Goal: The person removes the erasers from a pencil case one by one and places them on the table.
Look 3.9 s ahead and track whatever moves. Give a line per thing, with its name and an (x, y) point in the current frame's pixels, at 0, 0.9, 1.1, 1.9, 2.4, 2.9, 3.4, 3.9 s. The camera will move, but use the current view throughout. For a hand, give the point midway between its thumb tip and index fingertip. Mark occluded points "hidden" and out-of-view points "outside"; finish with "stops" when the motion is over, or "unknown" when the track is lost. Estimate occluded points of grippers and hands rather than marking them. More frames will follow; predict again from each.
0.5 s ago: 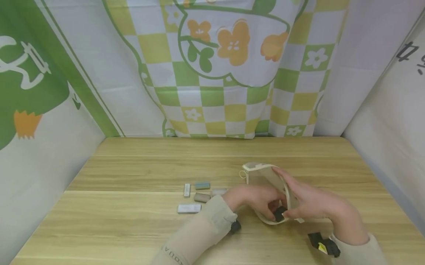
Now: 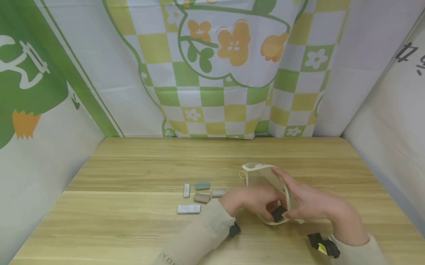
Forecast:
black eraser: (279, 214) (279, 211) (276, 210) (267, 210) (261, 207) (250, 204) (240, 202) (231, 203)
left hand: (269, 210) (270, 208) (268, 208) (259, 208) (254, 206) (244, 203) (234, 201) (226, 202)

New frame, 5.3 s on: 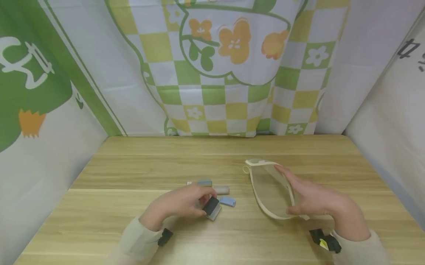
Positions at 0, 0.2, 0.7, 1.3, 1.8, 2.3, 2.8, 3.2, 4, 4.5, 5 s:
black eraser: (211, 205) (205, 206) (199, 209) (199, 215) (199, 217) (197, 221) stops
left hand: (205, 203) (200, 203) (195, 206) (194, 213) (193, 216) (191, 220) (192, 220) (192, 221) (195, 212) (194, 198) (192, 170)
right hand: (272, 184) (273, 185) (273, 185) (273, 186) (273, 185) (273, 184) (272, 186) (270, 186) (267, 187) (260, 199) (256, 202)

